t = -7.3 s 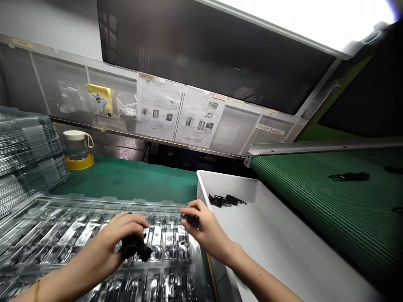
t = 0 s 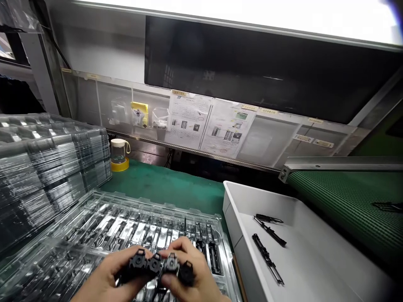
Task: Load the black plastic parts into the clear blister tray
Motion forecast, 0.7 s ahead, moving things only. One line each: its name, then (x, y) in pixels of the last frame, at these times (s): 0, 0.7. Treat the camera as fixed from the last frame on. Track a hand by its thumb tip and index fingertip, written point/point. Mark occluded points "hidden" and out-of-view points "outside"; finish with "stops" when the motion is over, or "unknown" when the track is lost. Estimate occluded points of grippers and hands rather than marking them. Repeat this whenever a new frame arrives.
bunch of black plastic parts: (157, 267) (157, 241)
left hand: (156, 263)/(154, 264) (142, 253)/(152, 243)
right hand: (165, 275)/(159, 263) (161, 280)/(159, 241)

